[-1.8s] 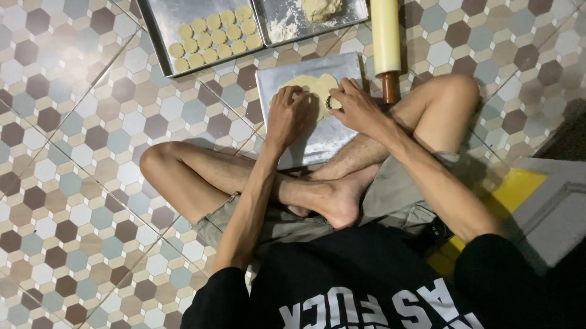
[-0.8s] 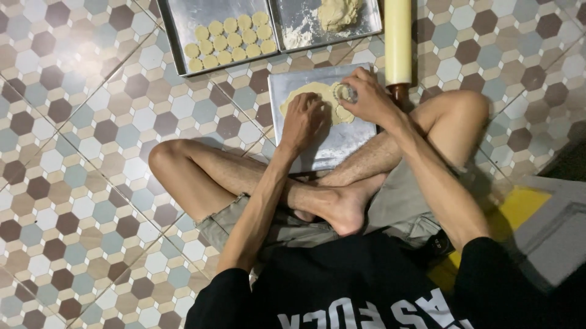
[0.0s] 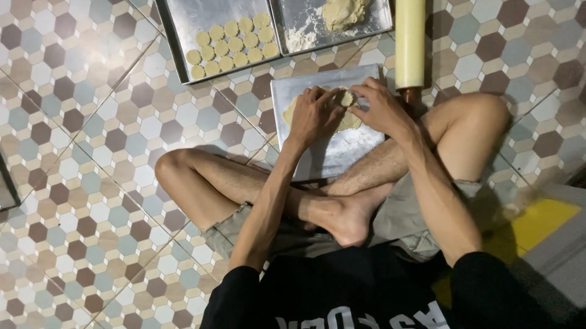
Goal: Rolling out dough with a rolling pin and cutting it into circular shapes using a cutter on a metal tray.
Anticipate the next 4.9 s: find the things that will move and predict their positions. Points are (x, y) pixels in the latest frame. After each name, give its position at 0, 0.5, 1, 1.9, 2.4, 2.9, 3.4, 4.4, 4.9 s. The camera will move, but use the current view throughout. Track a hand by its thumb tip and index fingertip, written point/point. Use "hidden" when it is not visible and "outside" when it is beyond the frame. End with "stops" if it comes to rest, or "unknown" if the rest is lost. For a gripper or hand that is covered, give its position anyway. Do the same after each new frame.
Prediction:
yellow rolling pin with wooden handles: (410, 42) (410, 42) (410, 42) (410, 42) (410, 42) (409, 29) (363, 47) (332, 94) (333, 100)
small clear plastic strip: hidden hidden (361, 102) (356, 88) (373, 86) hidden hidden hidden hidden
left hand: (340, 112)/(340, 91) (341, 98)/(332, 99) (341, 101)/(336, 98) (328, 79)/(316, 69) (340, 97)/(337, 83) (366, 135)/(356, 102) (328, 123)/(323, 111) (342, 137)/(341, 111) (339, 141)/(340, 124)
right hand: (352, 111)/(350, 91) (356, 111)/(360, 110) (357, 108)/(353, 95) (356, 99)/(361, 104) (371, 75)/(379, 84) (388, 71)/(423, 56) (375, 95)/(390, 62) (363, 114)/(362, 86) (364, 119)/(361, 90)

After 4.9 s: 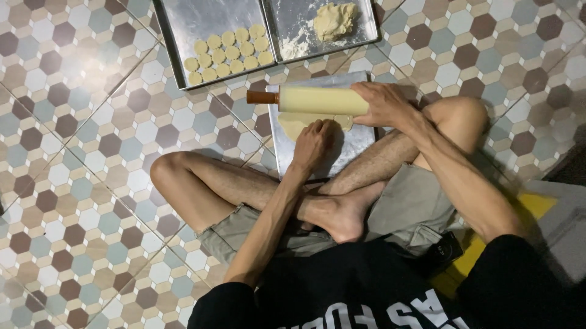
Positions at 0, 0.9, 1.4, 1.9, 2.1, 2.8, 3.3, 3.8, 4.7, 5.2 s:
yellow rolling pin with wooden handles: (325, 101) (330, 89) (409, 43) (404, 46) (404, 48) (403, 49) (403, 59) stops
round fluted metal cutter: (336, 104) (336, 104) (336, 100) (335, 99) (335, 100) (313, 104) (333, 115) hidden hidden (332, 122)
left hand: (332, 141)/(331, 124) (333, 138)/(332, 125) (341, 108)/(338, 96) (338, 104)/(334, 101) (338, 102)/(332, 97) (323, 104)/(318, 88) (336, 126)/(330, 107) (330, 103)/(330, 97) (335, 102)/(331, 98) (321, 101)/(323, 92)
right hand: (354, 118)/(351, 91) (354, 111)/(355, 80) (392, 71)/(419, 55) (387, 77)/(414, 60) (388, 77)/(405, 67) (385, 80)/(404, 72) (353, 98)/(355, 87) (344, 102)/(343, 97) stops

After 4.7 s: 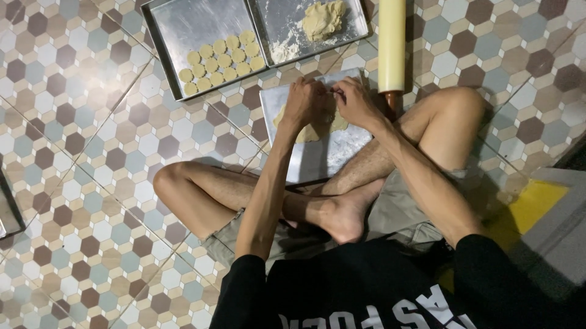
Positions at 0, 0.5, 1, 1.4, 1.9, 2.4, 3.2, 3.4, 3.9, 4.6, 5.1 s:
small clear plastic strip: (331, 90) hidden hidden hidden (325, 99) (326, 97) (324, 100) (330, 95) (330, 102) (332, 104) (331, 92)
left hand: (328, 97)/(324, 94) (313, 98)/(314, 88) (313, 103)/(315, 95) (329, 100)/(326, 94) (319, 100)/(321, 97) (323, 103)/(322, 100) (318, 107)/(318, 102) (323, 102)/(322, 97) (329, 103)/(331, 98) (327, 101)/(330, 94) (323, 102)/(326, 97)
right hand: (336, 96)/(333, 93) (339, 97)/(335, 91) (336, 103)/(333, 95) (335, 99)/(334, 93) (334, 100)/(332, 100) (328, 103)/(336, 106) (331, 98)/(329, 97) (338, 98)/(336, 99) (340, 108)/(343, 106) (338, 114)/(339, 107) (336, 100)/(333, 97)

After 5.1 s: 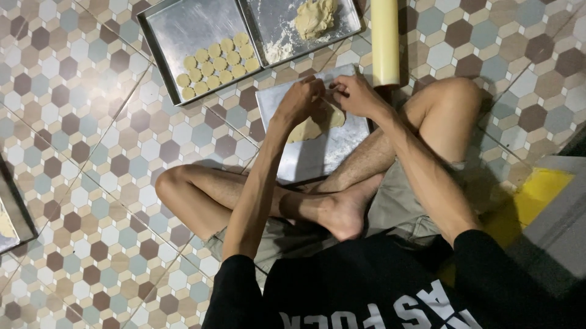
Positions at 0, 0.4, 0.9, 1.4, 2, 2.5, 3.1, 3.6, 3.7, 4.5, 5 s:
round dough disc: hidden hidden hidden hidden hidden hidden (318, 99) (321, 96) (320, 94) (186, 63) (171, 58)
small clear plastic strip: (328, 89) (327, 91) (326, 94) (325, 97) (331, 76) (324, 76) (319, 81) (331, 83) stops
left hand: (320, 99)/(323, 94) (318, 104)/(320, 98) (314, 109)/(316, 102) (311, 103)/(316, 99) (315, 88)/(319, 85) (322, 76)/(317, 73) (309, 88)/(308, 85) (322, 99)/(317, 94) (322, 99)/(317, 95) (188, 62)/(186, 58) (167, 56)/(164, 50)
right hand: (333, 96)/(330, 93) (329, 99)/(327, 93) (329, 100)/(328, 98) (327, 102)/(335, 106) (337, 76)/(338, 75) (330, 84)/(330, 75) (334, 80)/(331, 77) (336, 82)/(334, 81) stops

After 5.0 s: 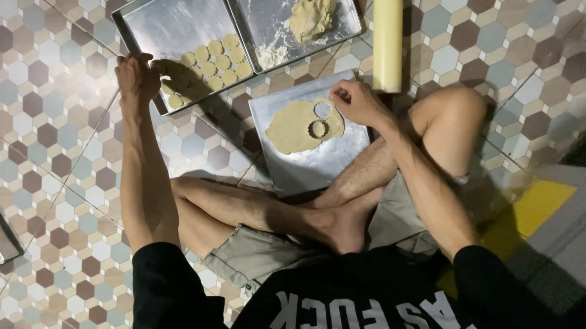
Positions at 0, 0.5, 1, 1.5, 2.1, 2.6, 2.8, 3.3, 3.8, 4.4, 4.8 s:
round dough disc: (335, 125) (335, 125) (335, 125) (335, 125) (335, 125) (333, 126) (335, 123) (330, 108) (236, 40) (219, 27) (218, 27)
small clear plastic strip: (330, 97) (330, 100) (333, 101) (332, 109) (332, 117) (332, 116) (333, 115) (336, 102) (333, 105) (330, 110) (330, 112)
left hand: (155, 65)/(152, 59) (170, 72)/(160, 71) (190, 69)/(185, 61) (320, 138)/(313, 116) (318, 138)/(314, 119) (321, 139)/(316, 121) (321, 139)/(316, 121) (328, 118)/(321, 107) (240, 43)/(237, 38) (213, 35)/(207, 18) (215, 27)/(210, 19)
right hand: (334, 98)/(332, 97) (336, 100)/(334, 98) (339, 103)/(336, 101) (343, 120)/(338, 118) (332, 124)/(337, 114) (335, 122)/(337, 117) (340, 121)/(341, 118) (340, 104)/(336, 102) (337, 104)/(332, 101) (335, 109)/(331, 107) (335, 113)/(330, 109)

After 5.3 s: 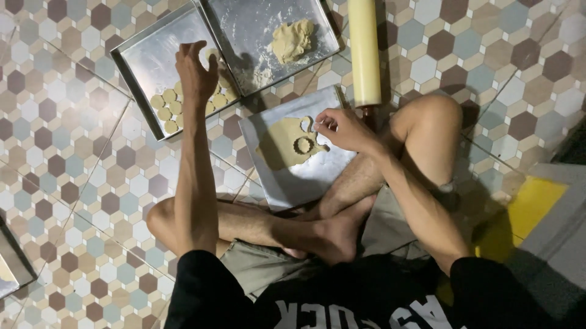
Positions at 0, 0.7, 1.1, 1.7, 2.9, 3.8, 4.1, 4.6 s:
left hand: (213, 55)/(206, 42) (310, 150)/(301, 130) (310, 152)/(302, 132) (309, 151)/(305, 132) (311, 146)/(299, 149) (281, 144)/(279, 139) (285, 146)/(284, 140) (286, 151)/(282, 143)
right hand: (318, 126)/(317, 123) (326, 136)/(331, 136) (321, 133)/(326, 124) (320, 121)/(323, 123) (322, 141)/(326, 138) (309, 149)/(306, 139) (308, 150)/(305, 142) (306, 158)/(303, 143)

